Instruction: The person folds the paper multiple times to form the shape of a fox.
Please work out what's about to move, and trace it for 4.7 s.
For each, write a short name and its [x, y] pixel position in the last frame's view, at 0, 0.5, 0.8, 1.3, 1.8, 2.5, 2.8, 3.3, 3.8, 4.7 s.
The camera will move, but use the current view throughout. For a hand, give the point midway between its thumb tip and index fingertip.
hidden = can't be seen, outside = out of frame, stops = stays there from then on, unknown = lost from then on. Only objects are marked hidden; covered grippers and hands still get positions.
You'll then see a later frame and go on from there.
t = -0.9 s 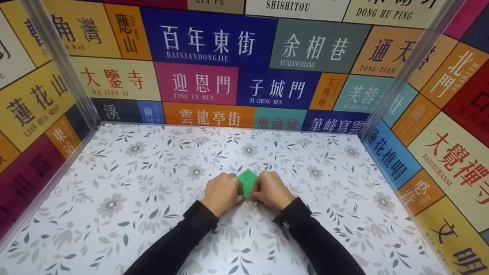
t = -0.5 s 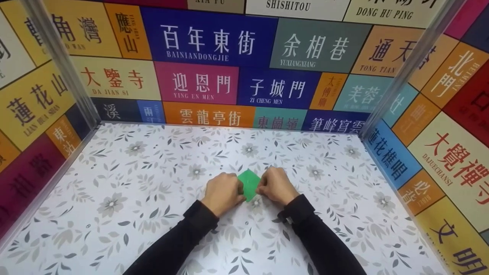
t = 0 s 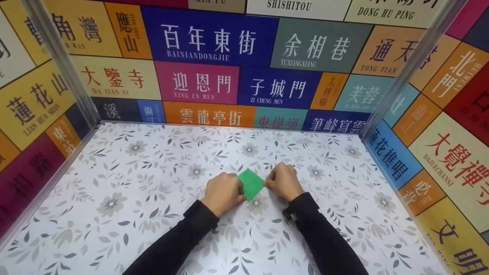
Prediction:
left hand: [249, 193] [249, 192] [249, 192] [249, 190] [248, 190] [235, 180] [232, 178] [231, 176] [227, 172] [215, 167]
right hand: [271, 179] [272, 179] [261, 188] [255, 194] [255, 195] [254, 195] [255, 196] [255, 195] [254, 193] [268, 178]

